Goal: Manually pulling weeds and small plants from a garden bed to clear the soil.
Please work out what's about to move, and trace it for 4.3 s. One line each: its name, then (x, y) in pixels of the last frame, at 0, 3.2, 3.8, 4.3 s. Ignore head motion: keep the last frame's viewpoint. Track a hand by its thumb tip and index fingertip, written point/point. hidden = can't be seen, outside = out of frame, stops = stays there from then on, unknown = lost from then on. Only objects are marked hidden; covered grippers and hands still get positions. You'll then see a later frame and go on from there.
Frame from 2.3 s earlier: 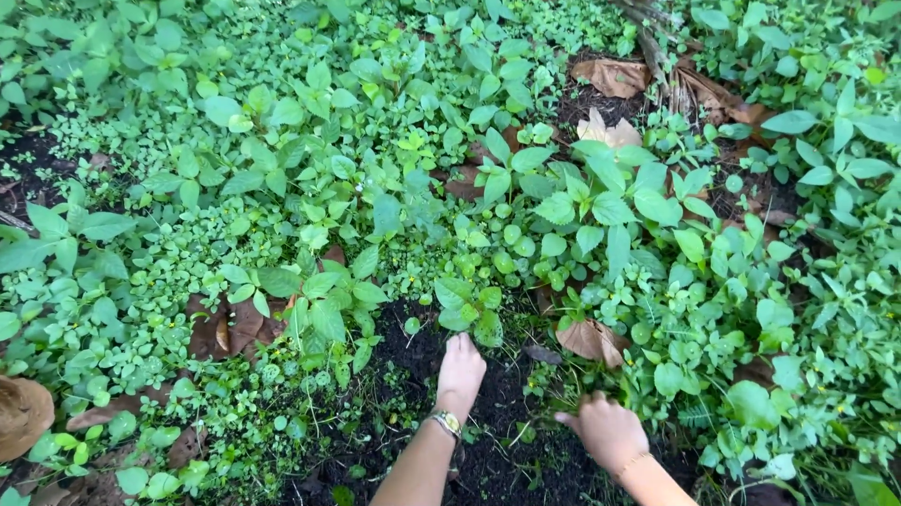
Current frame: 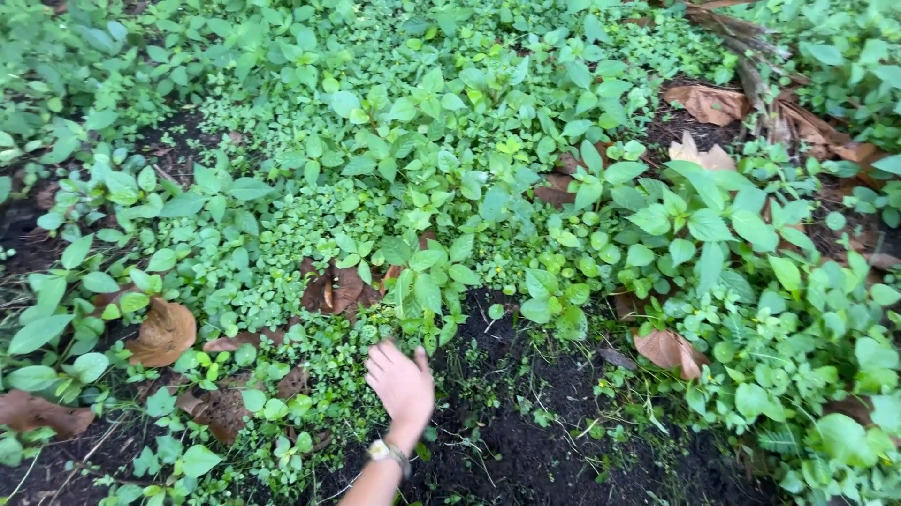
broad-leaved green weed bunch: (427, 281) (391, 355) (298, 457) (324, 350)
left hand: (428, 349)/(405, 353) (417, 333)/(415, 335) (330, 455)/(335, 443) (379, 345)/(386, 329)

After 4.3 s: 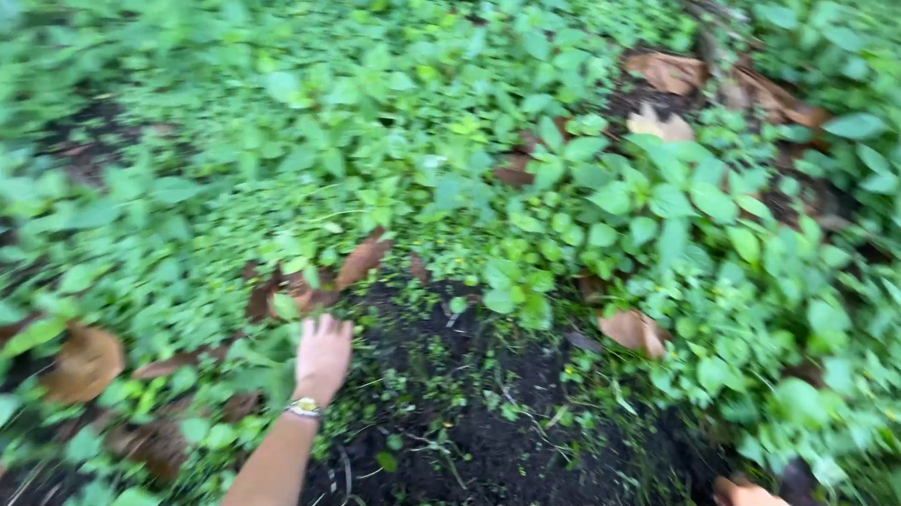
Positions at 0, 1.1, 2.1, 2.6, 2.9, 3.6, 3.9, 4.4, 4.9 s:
broad-leaved green weed bunch: (275, 360) hidden (516, 406) (518, 418) (507, 419) (517, 425) (493, 428) (471, 426) (474, 428)
bunch of thin weeds with muddy roots: (791, 481) (599, 388) (660, 375) (672, 411) (720, 398) (704, 444) (624, 428) (628, 370) (615, 403)
left hand: (338, 347)/(345, 329) (392, 414)/(399, 399) (556, 447)/(552, 446) (562, 461)/(555, 455) (552, 468)/(544, 459) (556, 470)/(550, 465) (542, 479)/(529, 474) (520, 477)/(501, 479) (525, 478)/(508, 483)
right hand: (708, 487)/(714, 490) (602, 395)/(602, 398) (649, 404)/(651, 406) (663, 439)/(650, 403) (703, 416)/(700, 378) (696, 463)/(698, 467) (625, 455)/(610, 422) (615, 384)/(606, 349) (615, 436)/(609, 418)

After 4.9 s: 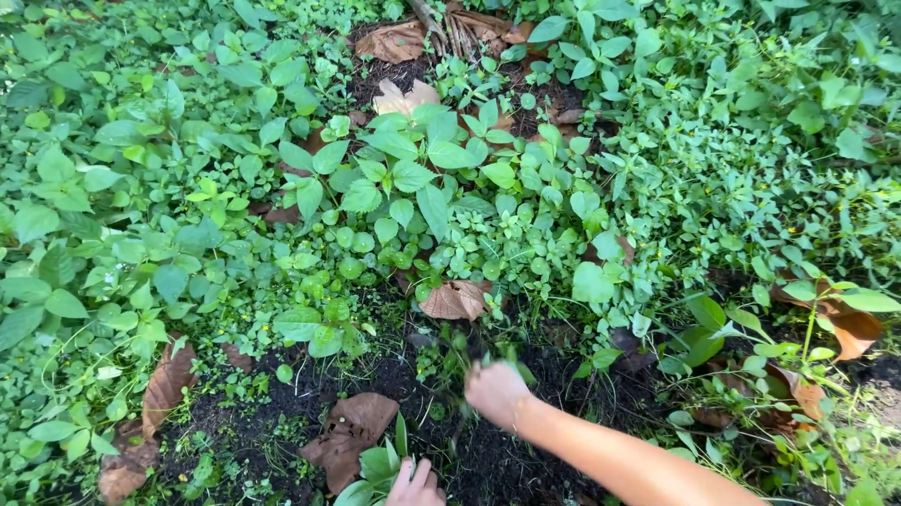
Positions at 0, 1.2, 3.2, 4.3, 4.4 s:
broad-leaved green weed bunch: (377, 471) (392, 480) outside outside outside
large dark brown dead leaf: (349, 436) (349, 436) outside hidden hidden
curled tan dead leaf: (456, 299) (456, 299) (456, 299) (476, 350) (524, 403)
bunch of thin weeds with muddy roots: (481, 368) (496, 404) hidden hidden hidden
bunch of small-leaved stringy weeds: hidden hidden (591, 288) (591, 288) (616, 317)
left hand: (445, 484)/(434, 499) (460, 501)/(447, 499) outside (474, 386)/(464, 400) (516, 440)/(505, 445)
right hand: (493, 399)/(484, 385) (502, 449)/(488, 425) unknown

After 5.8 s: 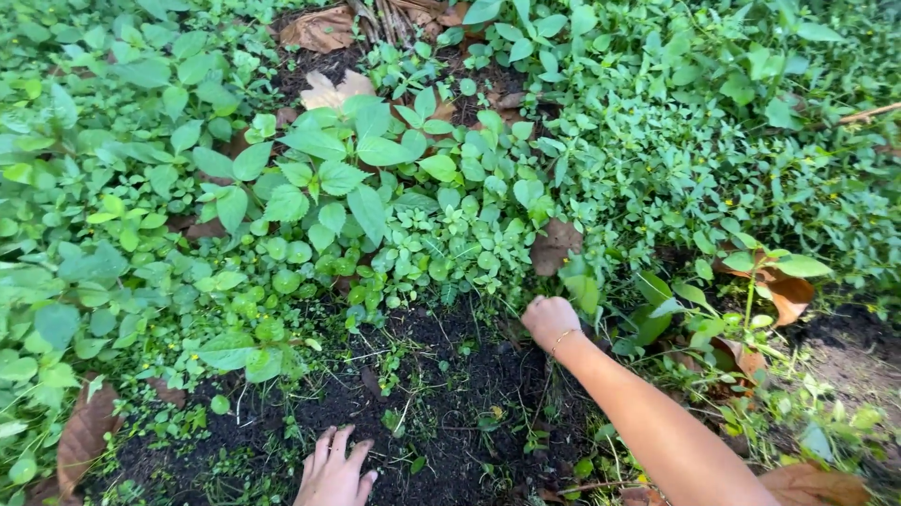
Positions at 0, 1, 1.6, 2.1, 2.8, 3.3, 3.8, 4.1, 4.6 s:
bunch of small-leaved stringy weeds: (570, 292) (481, 246) (500, 324) (586, 409) (568, 413) (617, 432) (522, 389) (489, 333) (516, 368)
small brown dead leaf: hidden hidden hidden (367, 277) (367, 277) (367, 298) (435, 477) (418, 455) (390, 418)
left hand: (374, 473)/(369, 443) (352, 471)/(357, 447) (403, 388)/(422, 353) (417, 319)/(409, 313) (373, 328)/(385, 301) (368, 356)/(355, 353) outside/(457, 503) (407, 482)/(420, 449) (370, 355)/(370, 353)
right hand: (541, 320)/(545, 322) (478, 284)/(446, 268) (519, 351)/(502, 341) (581, 455)/(596, 425) (577, 446)/(580, 420) (637, 463)/(622, 439) (555, 394)/(513, 382) (492, 355)/(462, 336) (538, 360)/(531, 356)

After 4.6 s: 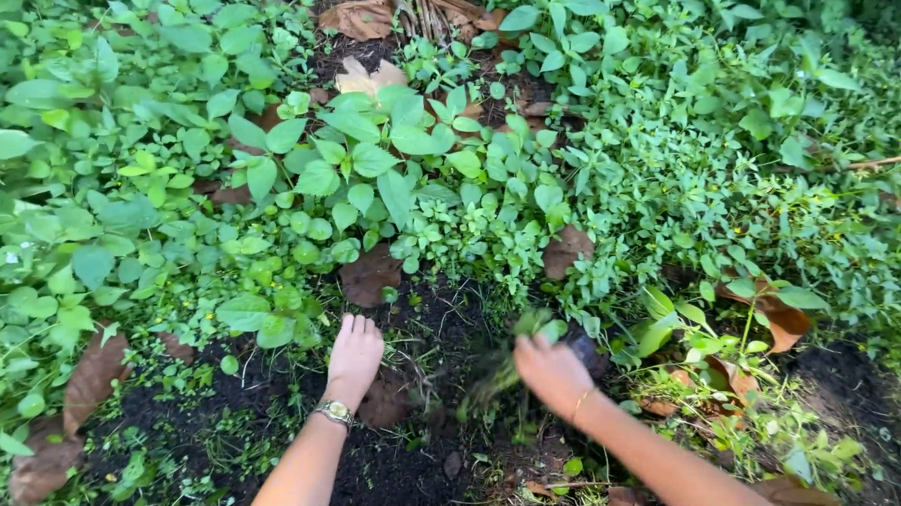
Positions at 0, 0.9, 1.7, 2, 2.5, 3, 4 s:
bunch of small-leaved stringy weeds: (512, 365) (544, 341) (612, 446) (776, 428) (737, 432) hidden hidden
small brown dead leaf: (384, 401) (421, 430) (553, 495) outside outside hidden hidden
left hand: (371, 336)/(371, 336) (452, 467)/(443, 458) (423, 427)/(426, 430) (597, 433)/(605, 448) (621, 428)/(611, 387) (296, 455)/(291, 464) outside
right hand: (534, 360)/(528, 355) (569, 342)/(558, 346) (648, 438)/(622, 452) (854, 457)/(806, 439) (836, 490)/(829, 424) (590, 374)/(588, 356) (418, 467)/(400, 442)

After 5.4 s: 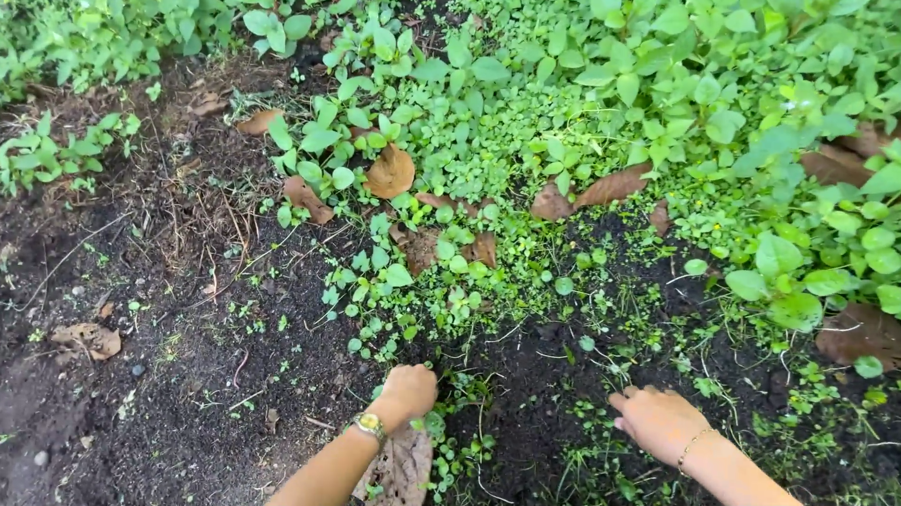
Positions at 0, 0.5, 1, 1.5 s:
left hand: (425, 391)/(417, 409) (394, 373)/(389, 364) (409, 428)/(405, 438) (448, 350)/(474, 339)
right hand: (620, 424)/(616, 408) (624, 470)/(622, 458) (603, 497)/(597, 476) (599, 493)/(594, 472)

